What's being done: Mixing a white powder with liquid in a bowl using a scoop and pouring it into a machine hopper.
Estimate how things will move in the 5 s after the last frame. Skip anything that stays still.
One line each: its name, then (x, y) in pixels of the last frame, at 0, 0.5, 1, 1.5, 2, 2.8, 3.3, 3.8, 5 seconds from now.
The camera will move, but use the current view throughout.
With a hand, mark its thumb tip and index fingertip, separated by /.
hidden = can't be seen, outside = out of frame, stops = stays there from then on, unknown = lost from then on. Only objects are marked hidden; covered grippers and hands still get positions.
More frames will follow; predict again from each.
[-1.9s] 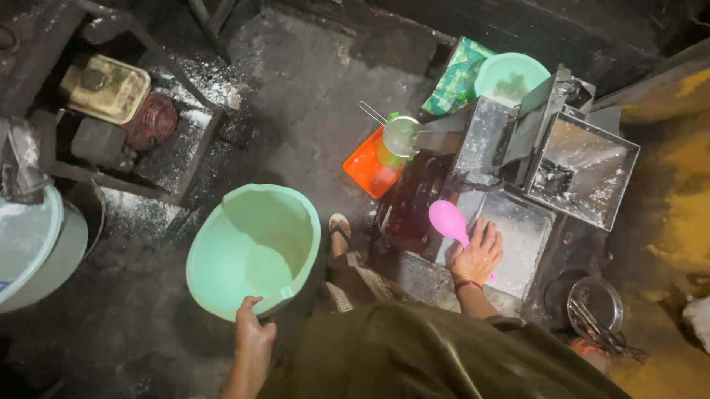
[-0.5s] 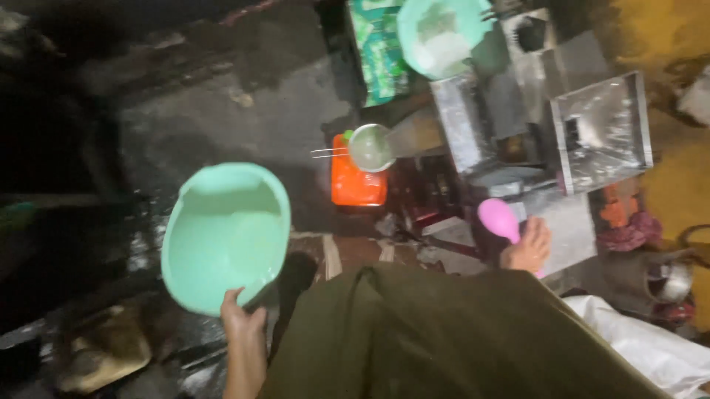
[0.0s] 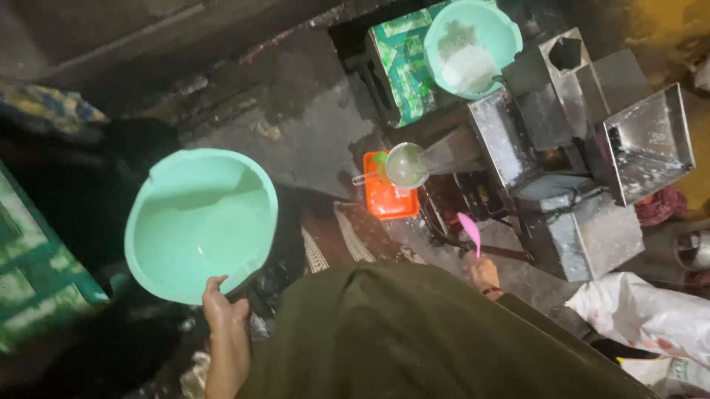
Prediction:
mint green plastic basin: (201, 226) (208, 63) outside outside outside outside outside outside outside
pink plastic scoop: (472, 234) (420, 129) (425, 93) (386, 119) (398, 109) (489, 75) (478, 68) (483, 57) (466, 59)
left hand: (225, 275)/(223, 291) (209, 110)/(216, 113) outside outside outside outside outside outside outside
right hand: (471, 256)/(469, 262) (421, 140)/(420, 160) (417, 103)/(420, 118) (368, 125)/(370, 136) (387, 112)/(380, 118) (491, 69)/(484, 74) (481, 74)/(480, 72) (465, 45)/(459, 49) (461, 52)/(449, 46)

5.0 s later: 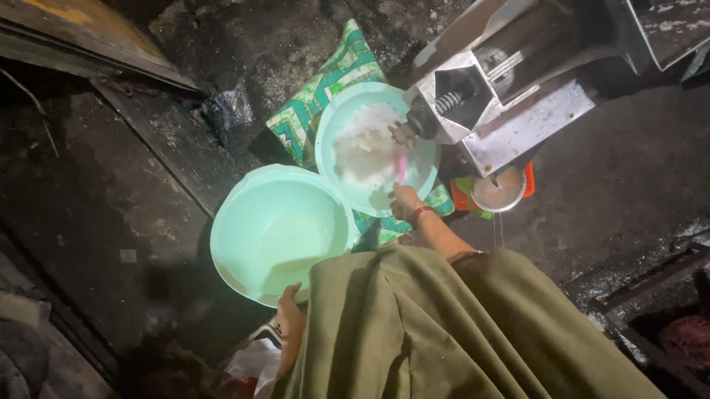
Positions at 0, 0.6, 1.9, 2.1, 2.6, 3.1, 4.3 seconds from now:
mint green plastic basin: (282, 235) (267, 195) (379, 151) (385, 164) stops
mint green plastic basin: (376, 150) (375, 150) (511, 295) (524, 321) (566, 396) outside outside
pink plastic scoop: (402, 170) (447, 172) (504, 370) outside outside outside outside
left hand: (294, 288)/(301, 284) (300, 243)/(269, 246) (396, 218)/(363, 206) (432, 284)/(413, 257) outside outside outside
right hand: (398, 181)/(391, 194) (428, 179)/(430, 180) (498, 362)/(500, 346) (512, 379)/(503, 380) outside outside outside

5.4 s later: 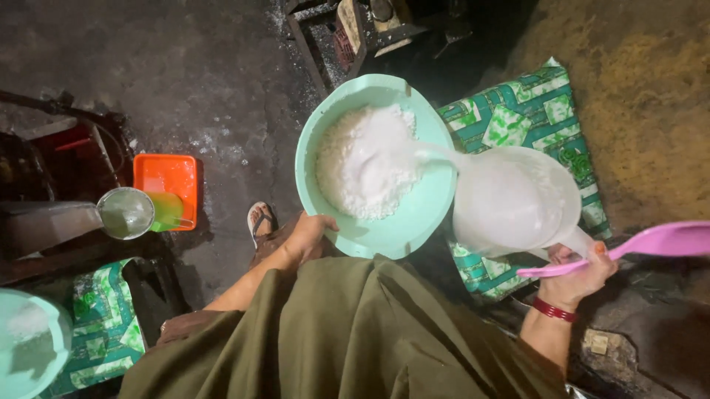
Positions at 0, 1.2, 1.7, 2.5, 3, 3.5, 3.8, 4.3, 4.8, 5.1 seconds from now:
mint green plastic basin: (375, 166) (72, 90) outside outside outside outside outside outside outside outside
pink plastic scoop: (643, 244) outside outside outside outside outside outside outside outside outside
left hand: (337, 228)/(336, 207) (84, 160)/(82, 152) outside outside outside outside outside outside outside outside
right hand: (599, 247)/(584, 252) (381, 1)/(378, 1) outside outside outside outside outside outside outside outside

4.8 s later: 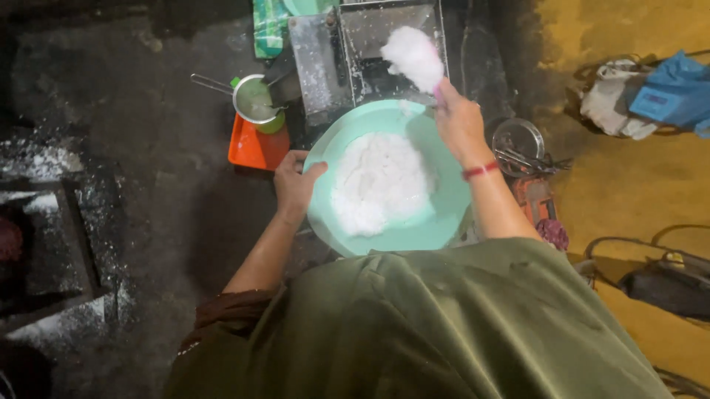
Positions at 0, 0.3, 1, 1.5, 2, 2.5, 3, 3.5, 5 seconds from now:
pink plastic scoop: (426, 71) (409, 103) (410, 159) (408, 77) (398, 200) (415, 161) (409, 57) (403, 70) (399, 197)
left hand: (323, 165)/(311, 158) (319, 174)/(310, 164) (318, 165)/(308, 161) (318, 170)/(307, 165) (322, 166)/(311, 161) (321, 166)/(310, 161) (319, 171)/(309, 164) (313, 180)/(307, 174) (329, 195)/(323, 166)
right hand: (447, 113)/(438, 95) (447, 148)/(442, 136) (436, 170)/(425, 160) (444, 125)/(431, 99) (410, 209)/(403, 200) (438, 179)/(425, 164) (442, 91)/(453, 89) (450, 80)/(451, 90) (415, 211)/(407, 196)

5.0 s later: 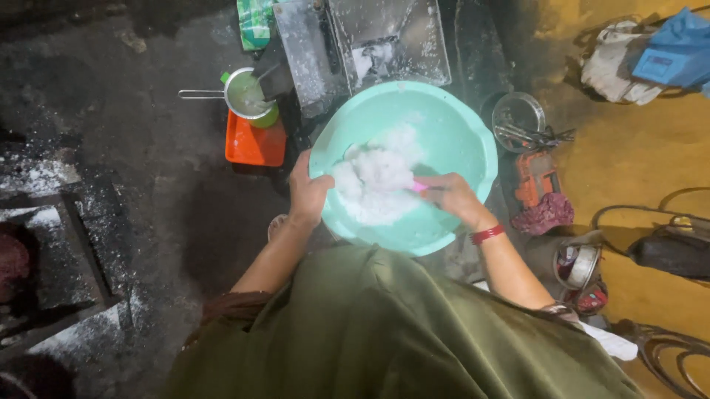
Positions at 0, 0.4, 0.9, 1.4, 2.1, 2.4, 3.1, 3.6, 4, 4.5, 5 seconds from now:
mint green plastic basin: (403, 167) (395, 166) (399, 167) (401, 169) (400, 174) (399, 168) (400, 167) (413, 167) (407, 166) (389, 175) (378, 156)
pink plastic scoop: (404, 181) (426, 50) (442, 197) (396, 204) (449, 142) (395, 155) (415, 79) (382, 159) (433, 187) (388, 176) (436, 103)
left hand: (332, 185)/(323, 155) (329, 186)/(321, 157) (331, 187)/(323, 159) (330, 194)/(322, 166) (340, 200)/(322, 167) (345, 206)/(325, 171) (344, 196)/(331, 166) (350, 198)/(335, 169) (355, 205)/(328, 175) (343, 221)/(322, 193) (329, 215)/(291, 180)
right hand: (422, 194)/(412, 179) (455, 84)/(439, 58) (464, 183)/(476, 185) (423, 207)/(420, 210) (469, 169)/(468, 168) (431, 178)/(429, 181) (447, 117)/(442, 106) (422, 172)/(427, 174) (461, 200)/(463, 208) (432, 196)/(423, 187) (462, 142)/(455, 131)

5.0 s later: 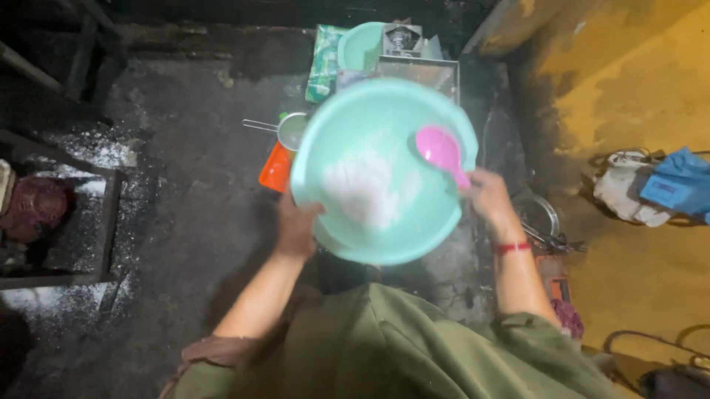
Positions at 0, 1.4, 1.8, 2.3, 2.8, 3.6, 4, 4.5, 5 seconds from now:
mint green plastic basin: (383, 171) (436, 27) (436, 27) (438, 32) (442, 23) (451, 19) (452, 13) (454, 9) (450, 14)
pink plastic scoop: (443, 153) (417, 64) (440, 55) (430, 40) (418, 30) (441, 29) (472, 23) (436, 63) (442, 96)
left hand: (329, 207)/(308, 172) (365, 56)/(372, 20) (370, 66)/(363, 27) (365, 68)/(369, 36) (371, 72)/(377, 37) (374, 63)/(386, 26) (374, 60)/(386, 22) (376, 40)/(386, 13) (370, 50)/(381, 14)
right hand: (459, 190)/(455, 180) (447, 77)/(437, 68) (468, 74)/(460, 61) (468, 66)/(457, 58) (451, 51)/(454, 55) (474, 59)/(477, 65) (490, 60)/(480, 47) (467, 82)/(458, 77) (469, 98)/(461, 103)

